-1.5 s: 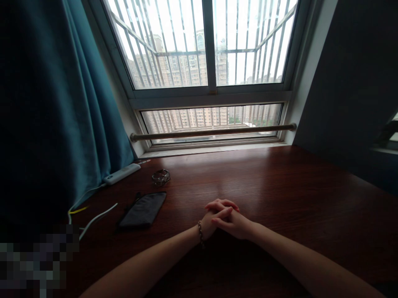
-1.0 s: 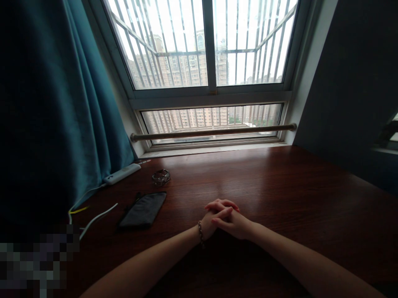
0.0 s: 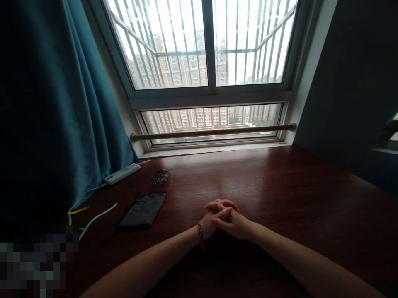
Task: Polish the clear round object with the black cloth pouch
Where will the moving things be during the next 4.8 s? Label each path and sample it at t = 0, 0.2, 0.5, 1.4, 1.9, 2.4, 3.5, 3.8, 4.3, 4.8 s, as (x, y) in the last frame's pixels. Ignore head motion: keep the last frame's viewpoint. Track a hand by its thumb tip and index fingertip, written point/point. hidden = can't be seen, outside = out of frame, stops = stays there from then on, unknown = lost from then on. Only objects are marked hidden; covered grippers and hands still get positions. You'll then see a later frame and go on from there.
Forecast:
left hand: (232, 210)/(237, 211) (232, 210)/(237, 212) (231, 209)/(236, 211) (232, 210)/(236, 211) (231, 209)/(236, 211) (231, 209)/(236, 206) (232, 220)/(233, 206) (233, 222)/(233, 207) (232, 221)/(233, 207) (233, 223)/(232, 198)
right hand: (212, 222)/(205, 209) (212, 222)/(205, 208) (212, 222)/(205, 209) (212, 222)/(205, 209) (211, 222)/(205, 209) (212, 223)/(206, 208) (215, 230)/(212, 205) (216, 232)/(211, 205) stops

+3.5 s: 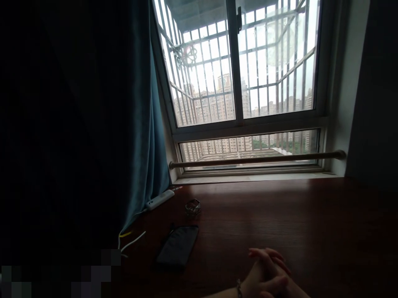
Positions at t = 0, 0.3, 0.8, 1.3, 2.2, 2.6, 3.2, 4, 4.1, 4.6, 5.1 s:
left hand: (286, 286)/(282, 262) (288, 289)/(283, 263) (287, 288)/(283, 263) (288, 292)/(279, 249) (288, 289)/(282, 257) (288, 288)/(284, 259) stops
right hand: (263, 295)/(253, 253) outside/(252, 253) outside/(251, 250) outside/(252, 251) outside/(253, 250) stops

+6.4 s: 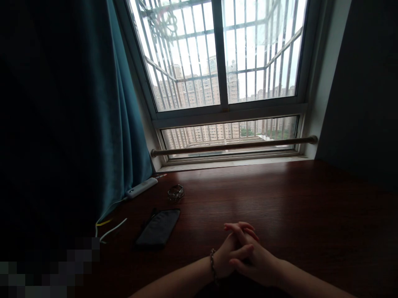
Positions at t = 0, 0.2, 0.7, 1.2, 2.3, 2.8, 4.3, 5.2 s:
black cloth pouch: (158, 228) (158, 228) (158, 228) (158, 228) (158, 228) (158, 228) (158, 228) (231, 242)
left hand: (252, 251)/(252, 231) (252, 251)/(252, 231) (252, 252)/(252, 232) (253, 251)/(252, 231) (252, 251)/(252, 231) (253, 251)/(252, 231) (222, 223)/(223, 210) (223, 241)/(229, 223)
right hand: (234, 266)/(228, 226) (234, 266)/(228, 226) (234, 266)/(227, 226) (234, 266)/(227, 226) (234, 266)/(228, 226) (234, 267)/(228, 226) (240, 232)/(241, 209) (234, 247)/(228, 226)

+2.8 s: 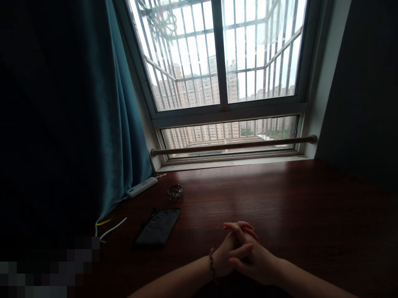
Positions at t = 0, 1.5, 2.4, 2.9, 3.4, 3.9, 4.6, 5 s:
black cloth pouch: (158, 227) (158, 227) (231, 241) (237, 237) (239, 232) (247, 226) (247, 226) (250, 225)
clear round glass dish: (175, 192) (175, 192) (175, 192) (177, 194) (182, 190) (232, 207) (235, 208) (240, 214)
left hand: (252, 250)/(251, 230) (222, 222)/(223, 209) (222, 240)/(228, 222) (179, 189)/(179, 193) (185, 187)/(187, 190) (242, 213)/(240, 214) (245, 220)/(235, 211) (250, 230)/(240, 215)
right hand: (234, 266)/(227, 226) (240, 231)/(240, 209) (233, 246)/(228, 225) (234, 242)/(227, 234) (250, 212)/(246, 220) (252, 208)/(245, 202) (248, 211)/(244, 206) (248, 214)/(247, 203)

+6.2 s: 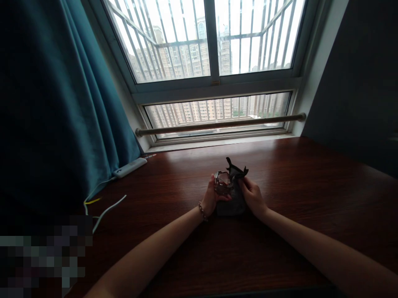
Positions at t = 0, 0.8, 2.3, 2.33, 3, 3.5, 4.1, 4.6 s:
clear round glass dish: (223, 182) (224, 188) (219, 186) (219, 186) (219, 186) (215, 179) (219, 184) (214, 180)
left hand: (214, 175)/(227, 185) (217, 177)/(230, 189) (212, 175)/(229, 188) (212, 175)/(229, 189) (214, 176)/(230, 190) (210, 176)/(222, 178) (211, 175)/(228, 186) (208, 176)/(221, 176)
right hand: (239, 180)/(235, 182) (232, 186)/(230, 176) (234, 182)/(228, 182) stops

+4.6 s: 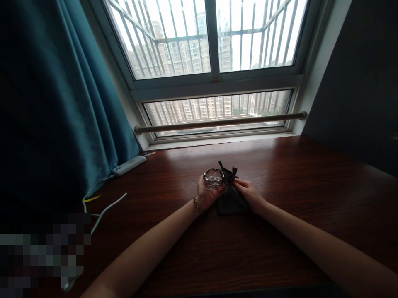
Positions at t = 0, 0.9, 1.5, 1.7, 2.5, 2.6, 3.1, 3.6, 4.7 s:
black cloth pouch: (232, 195) (235, 197) (250, 179) (243, 179) (244, 180) (240, 178) (246, 180) (243, 182) (249, 179)
clear round glass dish: (213, 178) (220, 184) (241, 170) hidden hidden hidden (238, 172) (229, 164) (241, 167)
left hand: (208, 174)/(220, 175) (216, 174)/(230, 186) (233, 163)/(246, 168) unknown
right hand: (232, 182)/(226, 180) (234, 179)/(228, 178) (250, 164)/(245, 160) (245, 168)/(239, 163) (245, 168)/(239, 163) (242, 174)/(234, 168) (247, 164)/(241, 160) (244, 169)/(239, 167) (251, 164)/(246, 162)

